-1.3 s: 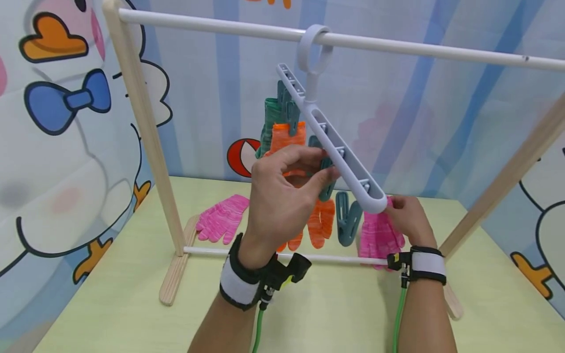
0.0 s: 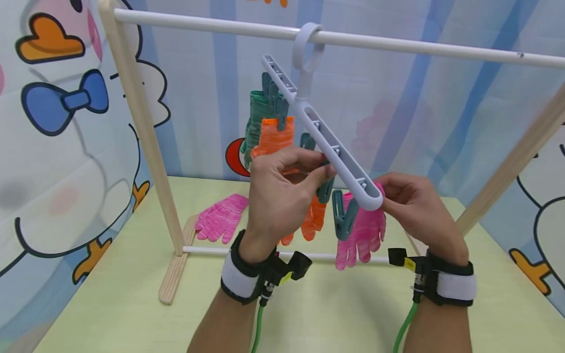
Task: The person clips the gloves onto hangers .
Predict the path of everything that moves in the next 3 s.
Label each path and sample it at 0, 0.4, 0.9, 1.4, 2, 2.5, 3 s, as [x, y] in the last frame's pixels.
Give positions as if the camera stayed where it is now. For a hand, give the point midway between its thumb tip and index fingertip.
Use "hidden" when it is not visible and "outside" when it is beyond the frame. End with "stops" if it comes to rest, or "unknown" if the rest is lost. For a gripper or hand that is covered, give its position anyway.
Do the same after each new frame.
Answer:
pink glove: [362, 230] [336, 229] [330, 231] [321, 227] [315, 225] [334, 209] hidden
left hand: [327, 163] [327, 162] [325, 160] [326, 160] [323, 162] [355, 183] [357, 183]
right hand: [359, 193] [344, 197] [337, 199] [336, 186] [328, 194] [328, 206] [327, 204]

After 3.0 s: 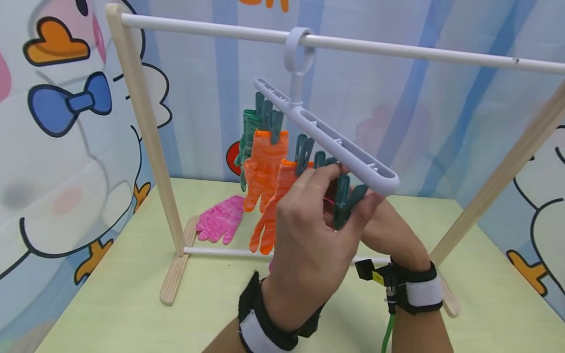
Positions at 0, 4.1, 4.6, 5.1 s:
pink glove: [222, 219] hidden [315, 246] [326, 234]
left hand: [357, 184] [334, 189] [336, 190] [329, 187]

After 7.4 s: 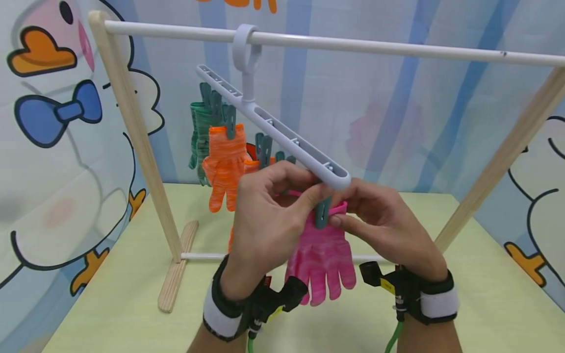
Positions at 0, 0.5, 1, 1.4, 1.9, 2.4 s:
white clip hanger with teal pegs: [260, 118] [260, 117] [264, 116] [266, 116] [273, 113] hidden
pink glove: [321, 253] [319, 244] [347, 230] [375, 213] [392, 203] hidden
left hand: [323, 181] [326, 181] [293, 172] [197, 131] [187, 134] unknown
right hand: [326, 211] [327, 204] [350, 192] [369, 171] [390, 159] unknown

